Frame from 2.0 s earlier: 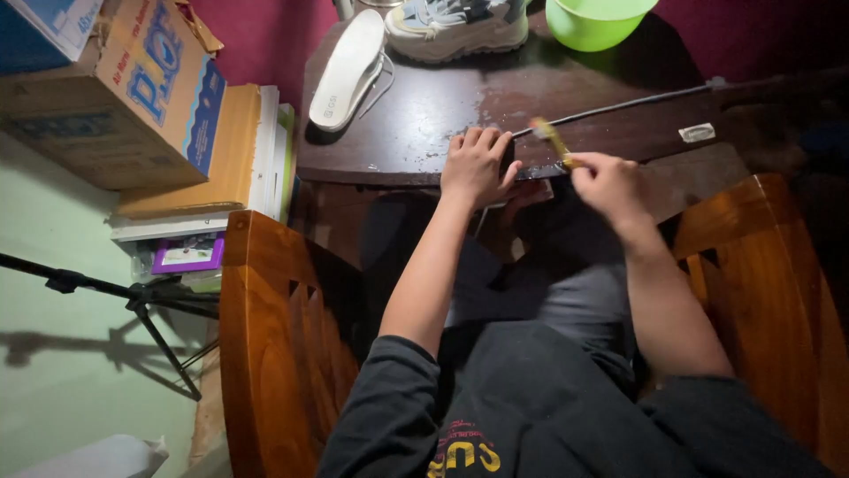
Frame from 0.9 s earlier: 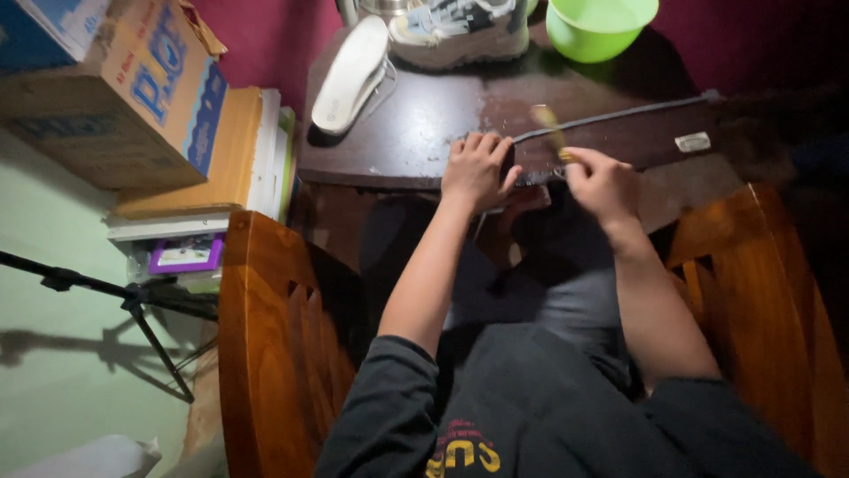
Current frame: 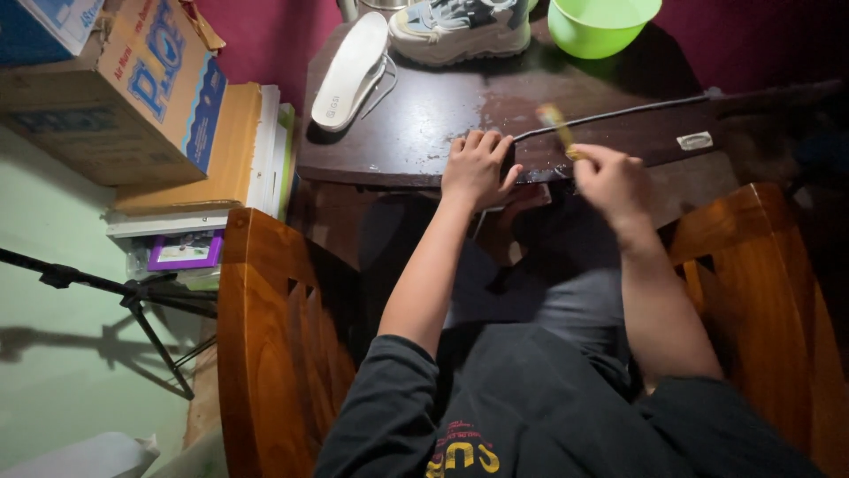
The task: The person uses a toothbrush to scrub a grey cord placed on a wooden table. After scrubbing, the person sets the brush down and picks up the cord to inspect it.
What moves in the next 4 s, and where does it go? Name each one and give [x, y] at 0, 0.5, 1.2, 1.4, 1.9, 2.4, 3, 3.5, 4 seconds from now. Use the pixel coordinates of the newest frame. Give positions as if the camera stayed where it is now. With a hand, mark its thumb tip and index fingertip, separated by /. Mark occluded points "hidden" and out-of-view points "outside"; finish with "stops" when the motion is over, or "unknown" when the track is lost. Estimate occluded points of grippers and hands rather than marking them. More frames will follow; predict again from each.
yellow toothbrush: [562, 134] [543, 147] [563, 142] [548, 144] [561, 139] [545, 152] [535, 153] [556, 145] [560, 150]
right hand: [586, 165]/[575, 150] [566, 176]/[557, 162] [585, 173]/[576, 156] [571, 177]/[562, 159] [581, 168]/[571, 155] [573, 182]/[561, 166] [557, 184]/[547, 166] [576, 178]/[566, 163] [582, 181]/[573, 166]

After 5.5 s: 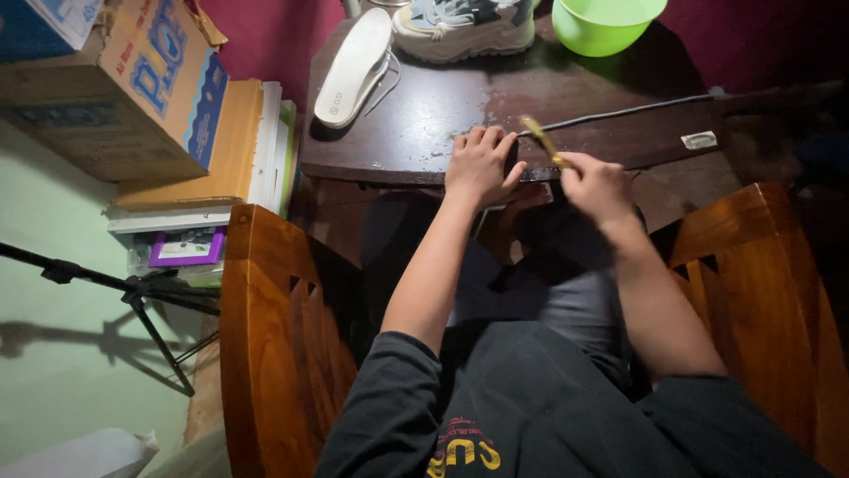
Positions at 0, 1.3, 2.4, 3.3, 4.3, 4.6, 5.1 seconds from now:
yellow toothbrush: [545, 142] [600, 157] [580, 147] [427, 123] [499, 148] [507, 146] [494, 140]
grey cord (shoelace): [608, 114] [604, 135] [611, 124] [603, 124] stops
left hand: [524, 166]/[513, 137] [524, 166]/[513, 137] [501, 143]/[498, 139] [433, 143]/[444, 149] [489, 160]/[491, 157] [498, 163]/[497, 158] [483, 159]/[484, 157]
right hand: [570, 170]/[561, 154] [637, 181]/[625, 165] [603, 182]/[597, 164] [515, 145]/[526, 121] [552, 148]/[544, 134] [548, 154]/[538, 134] [554, 158]/[538, 141]

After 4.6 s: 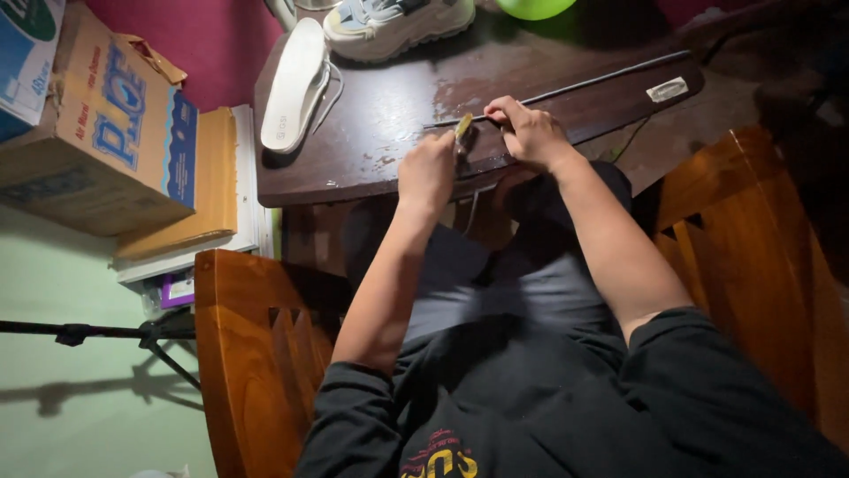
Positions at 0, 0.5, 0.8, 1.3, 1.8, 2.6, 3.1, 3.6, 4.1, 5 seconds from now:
yellow toothbrush: [459, 131] [443, 128] [457, 130] [453, 136] [405, 127] [446, 142] [438, 137] [459, 139] [430, 135] [463, 129]
grey cord (shoelace): [554, 93] [553, 94] [555, 93] [548, 101] [551, 102] [549, 105] [541, 107] [541, 107] [543, 108] [533, 103]
left hand: [452, 151]/[451, 146] [436, 150]/[437, 147] [460, 157]/[454, 140] [444, 154]/[454, 144] [406, 151]/[408, 143] [443, 182]/[439, 147] [427, 175]/[429, 147] [446, 181]/[453, 150] [419, 168]/[424, 144] [451, 168]/[457, 138]
right hand: [503, 130]/[489, 111] [508, 135]/[486, 121] [495, 134]/[484, 122] [500, 137]/[492, 129] [501, 141]/[487, 130] [499, 142]/[484, 131] [498, 138]/[483, 132] [499, 140]/[483, 130] [499, 142]/[485, 133] [499, 133]/[485, 114]

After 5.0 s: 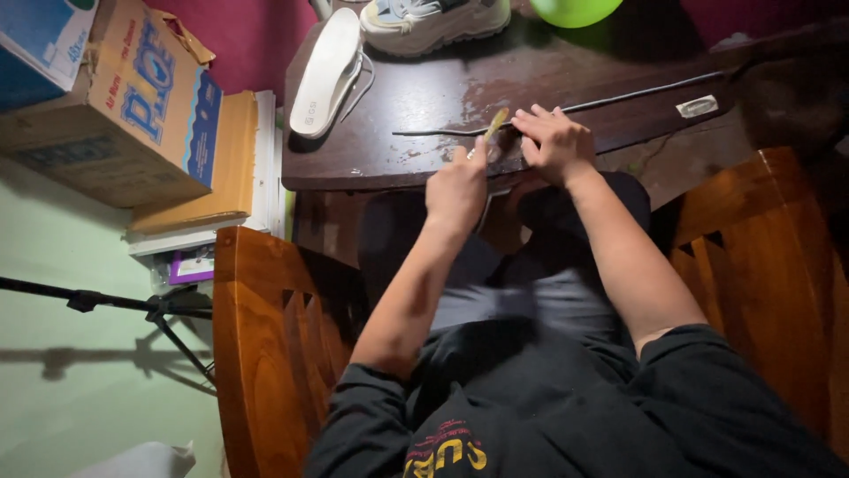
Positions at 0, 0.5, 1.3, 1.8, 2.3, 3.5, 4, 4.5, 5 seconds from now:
yellow toothbrush: [490, 131] [488, 131] [416, 148] [462, 138] [491, 135] [456, 122] [434, 139] stops
grey cord (shoelace): [560, 112] [561, 111] [562, 113] [563, 114] [560, 115] [562, 112] [556, 112] [540, 112] [537, 118]
left hand: [474, 169]/[482, 140] [472, 168]/[481, 141] [404, 183]/[413, 158] [444, 179]/[453, 154] [477, 169]/[483, 144] [437, 164]/[452, 132] [422, 166]/[427, 145] [421, 176]/[435, 144] [427, 177]/[432, 148]

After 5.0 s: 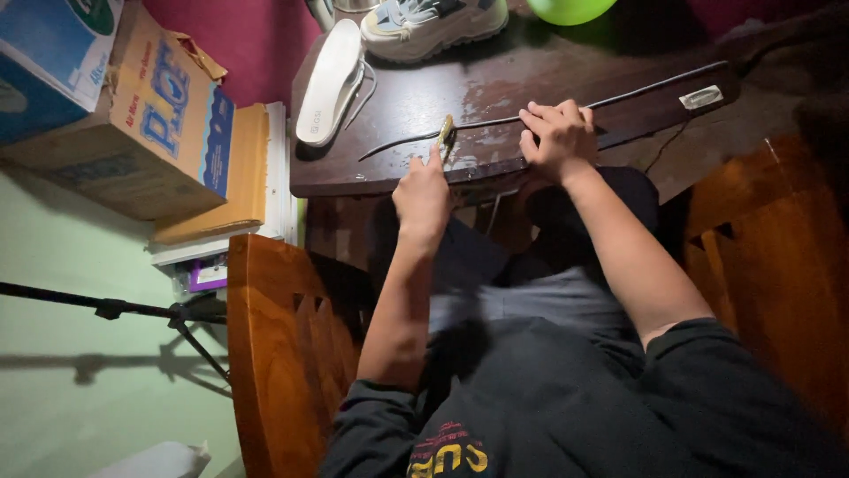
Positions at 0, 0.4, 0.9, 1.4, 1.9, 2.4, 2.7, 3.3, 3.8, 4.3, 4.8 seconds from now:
yellow toothbrush: [442, 138] [479, 134] [501, 127] [488, 126] [472, 122] [460, 122] [426, 132] [421, 131] [484, 130] [423, 138] [455, 133]
grey cord (shoelace): [539, 116] [538, 115] [540, 117] [537, 115] [540, 115] [546, 112] [545, 114] [545, 114] [535, 116] [520, 116] [520, 116]
left hand: [430, 178]/[434, 149] [462, 169]/[471, 144] [483, 159]/[494, 135] [469, 159]/[482, 135] [447, 164]/[471, 125] [432, 157]/[453, 130] [415, 150]/[424, 142] [410, 159]/[421, 142] [469, 161]/[475, 139] [407, 174]/[420, 149] [436, 166]/[445, 143]

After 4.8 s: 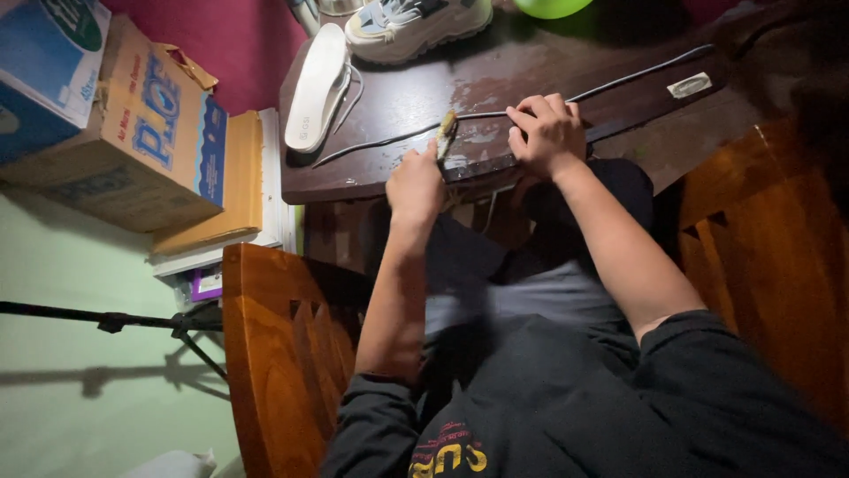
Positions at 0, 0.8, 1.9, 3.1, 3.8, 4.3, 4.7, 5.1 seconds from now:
yellow toothbrush: [443, 134] [485, 126] [450, 130] [443, 129] [461, 124] [450, 136] [426, 140] [449, 138]
left hand: [426, 168]/[434, 144] [469, 157]/[477, 132] [435, 157]/[442, 139] [426, 176]/[439, 132] [441, 170]/[455, 132] [435, 171]/[440, 149] [411, 186]/[422, 144] [433, 171]/[442, 150]

